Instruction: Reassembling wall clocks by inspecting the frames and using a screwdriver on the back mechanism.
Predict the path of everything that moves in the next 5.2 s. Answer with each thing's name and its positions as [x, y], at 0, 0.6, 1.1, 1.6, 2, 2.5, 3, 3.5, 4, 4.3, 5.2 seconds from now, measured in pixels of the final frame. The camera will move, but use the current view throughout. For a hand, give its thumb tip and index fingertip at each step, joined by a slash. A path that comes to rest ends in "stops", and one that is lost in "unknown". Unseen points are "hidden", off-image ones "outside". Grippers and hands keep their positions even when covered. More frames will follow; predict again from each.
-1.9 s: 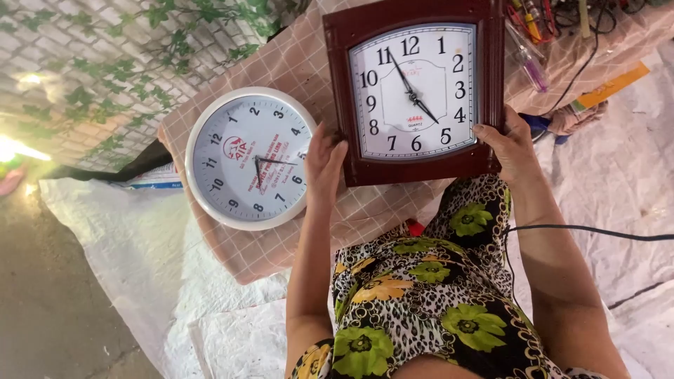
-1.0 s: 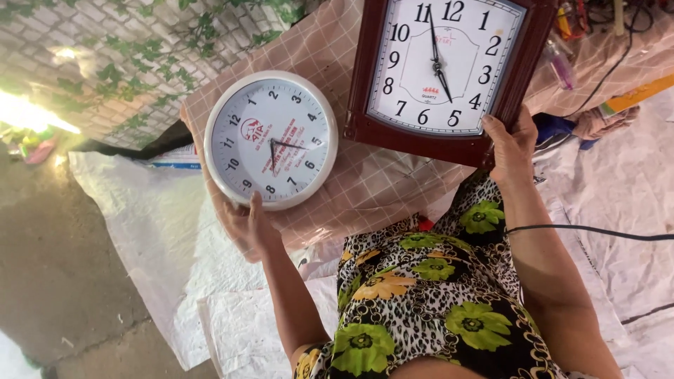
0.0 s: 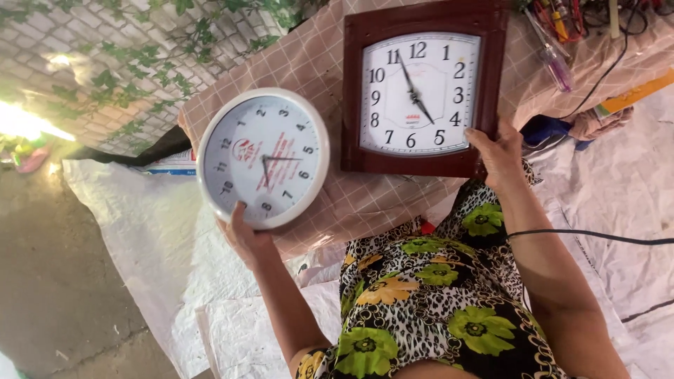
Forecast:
square brown-framed wall clock: [417, 93] [320, 136] [297, 175] stops
round white wall clock with black back: [263, 159] [239, 174] [241, 180] [245, 176] [240, 174] [265, 146] [298, 116] [336, 101] [446, 81] [457, 86] [454, 79]
left hand: [241, 209]/[221, 199] [209, 227]/[214, 232] [213, 233]/[214, 232] [216, 226]/[209, 236] [213, 228]/[204, 234] [229, 193]/[217, 195] [253, 164]/[243, 165] [286, 143]/[270, 147] [395, 88]/[364, 93] [401, 92]/[387, 87] [365, 124]/[362, 108]
right hand: [462, 130]/[473, 114] [367, 151]/[372, 131] [328, 171]/[328, 161] [344, 131]/[330, 112] [352, 125]/[356, 128] [369, 118]/[366, 111] [389, 122]/[375, 112] [430, 106]/[417, 96] [510, 114]/[513, 103] [513, 115]/[519, 105] [524, 123]/[533, 107]

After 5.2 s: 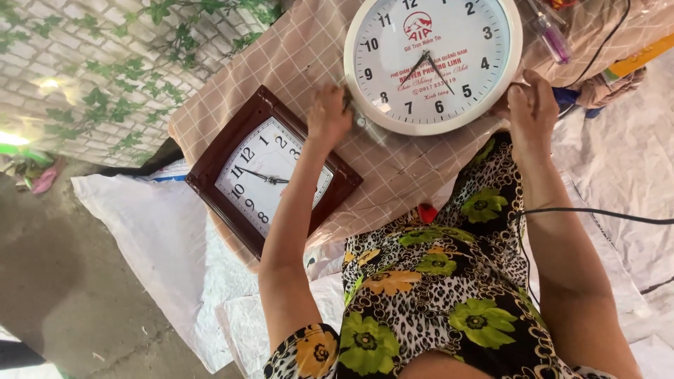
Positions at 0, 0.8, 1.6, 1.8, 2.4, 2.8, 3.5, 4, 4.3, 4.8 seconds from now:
round white wall clock with black back: [432, 53] [431, 51] [431, 51] [431, 51] [427, 60] [431, 59] [456, 49] [468, 49] [495, 28] [510, 1]
purple-handled screwdriver: [543, 23] [543, 23] [539, 32] [532, 59] [529, 36] stops
left hand: [348, 111]/[344, 93] [353, 115]/[340, 112] [390, 118]/[372, 92] [369, 103]/[343, 74] [356, 89]/[342, 70] [356, 68]/[344, 63] [371, 45]/[366, 39] [396, 48]/[381, 36] [397, 46]/[369, 20] outside
right hand: [513, 90]/[522, 70] [493, 113]/[498, 94] [548, 60]/[556, 41] [532, 77]/[537, 78] [520, 60]/[528, 43] [484, 74]/[496, 62] [508, 80]/[523, 78] [507, 86]/[526, 78] [522, 89]/[545, 70] [517, 71]/[565, 40]

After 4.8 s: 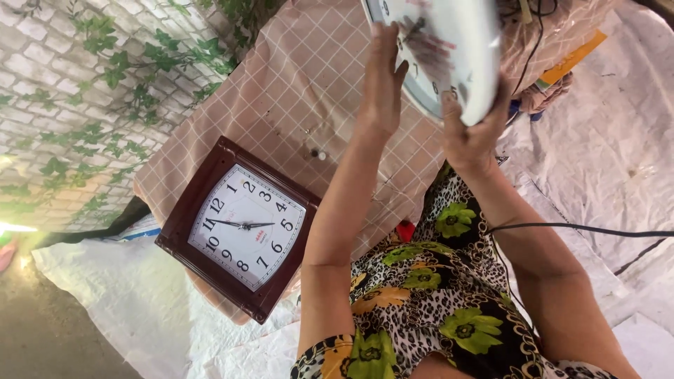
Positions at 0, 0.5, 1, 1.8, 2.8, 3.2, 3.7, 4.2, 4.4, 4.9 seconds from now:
round white wall clock with black back: [434, 37] [365, 78] [369, 96] [371, 94] [373, 84] [370, 82] stops
purple-handled screwdriver: [467, 60] [467, 60] [467, 60] [467, 60] [467, 60] [467, 60] [467, 60] [473, 54] [472, 55] [488, 58]
left hand: [376, 40]/[393, 23] [341, 73]/[382, 56] [329, 119]/[365, 100] [327, 146]/[352, 127] [325, 123]/[336, 120] [341, 110]/[312, 125] [344, 120]/[326, 111] [334, 123]/[325, 116] [334, 123]/[325, 115] [338, 125]/[312, 119]
right hand: [449, 95]/[482, 67] [396, 125]/[391, 111] [384, 132]/[376, 131] [382, 131]/[375, 134] [408, 146]/[380, 118] [409, 145]/[389, 112] [487, 91]/[487, 70] [483, 64]/[477, 45] [480, 74]/[476, 41] [488, 71]/[492, 57]

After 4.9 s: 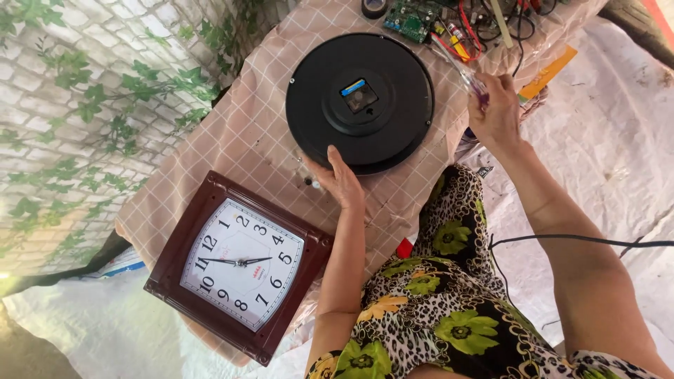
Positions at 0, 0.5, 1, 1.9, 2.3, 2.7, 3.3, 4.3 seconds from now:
purple-handled screwdriver: [469, 79] [491, 122] [473, 125] [464, 118] [455, 113] [442, 95] [435, 87] [442, 96]
left hand: [330, 150]/[304, 146] [339, 149]/[305, 147] [340, 147]/[308, 143] [345, 143]/[314, 137] [434, 118]/[439, 93] [439, 110]/[445, 91] [439, 104]/[436, 83] [451, 109]/[450, 85]
right hand: [470, 91]/[472, 78] [502, 130]/[511, 120] [480, 121]/[491, 120] [469, 117]/[482, 113] [461, 111]/[469, 104] [443, 98]/[450, 63] [434, 86]/[436, 64] [441, 93]/[441, 78]

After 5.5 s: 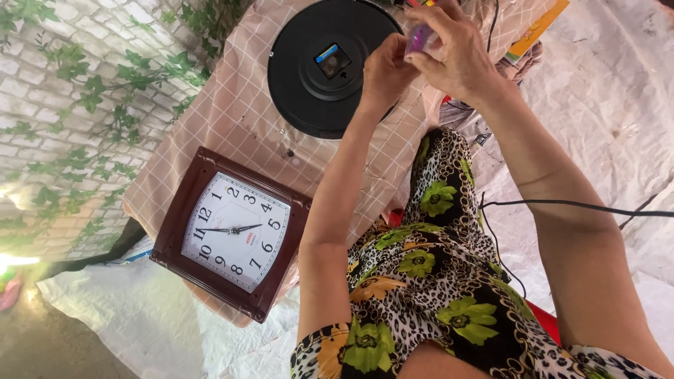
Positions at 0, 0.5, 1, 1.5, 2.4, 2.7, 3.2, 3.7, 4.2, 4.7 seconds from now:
purple-handled screwdriver: [414, 47] [418, 43] [419, 46] [420, 49] [425, 63] [459, 69] [493, 106] [488, 95] [433, 66] [434, 63]
left hand: [424, 65]/[418, 51] [427, 63]/[416, 46] [427, 66]/[421, 45] [424, 68]/[426, 45] [421, 82]/[426, 65] [405, 79]/[408, 72] [409, 72]/[409, 70] [406, 73]/[408, 71] [420, 78]/[428, 69] [425, 77]/[427, 76]
right hand: [410, 54]/[405, 16] [409, 50]/[407, 12] [414, 53]/[410, 16] [418, 55]/[410, 12] [420, 62]/[422, 28] [452, 59]/[465, 39] [496, 112]/[515, 86] [485, 94]/[505, 77] [424, 63]/[439, 51] [425, 64]/[437, 47]

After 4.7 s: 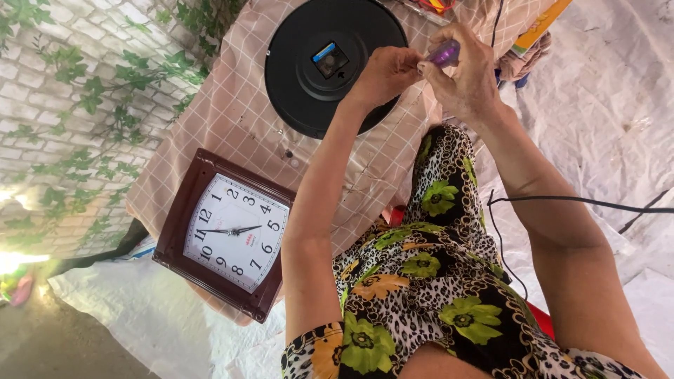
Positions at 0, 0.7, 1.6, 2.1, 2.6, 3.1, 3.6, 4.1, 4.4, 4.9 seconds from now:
purple-handled screwdriver: [432, 60] [427, 57] [416, 45] [420, 41] [417, 37] [408, 32] [396, 35] stops
left hand: [422, 74]/[425, 73] [417, 71]/[424, 66] [412, 70]/[414, 43] [416, 62]/[417, 43] [419, 59]/[413, 44] [411, 53]/[408, 42] [408, 52]/[403, 41] [407, 51]/[402, 32] [408, 51]/[404, 29] [410, 55]/[405, 27]
right hand: [422, 61]/[434, 44] [416, 49]/[433, 33] [408, 47]/[416, 4] [409, 39]/[430, 1] [409, 36]/[415, 14] [394, 31]/outside [394, 39]/[380, 6] [402, 31]/[383, 13] [393, 34]/[381, 20] [397, 38]/[384, 19]

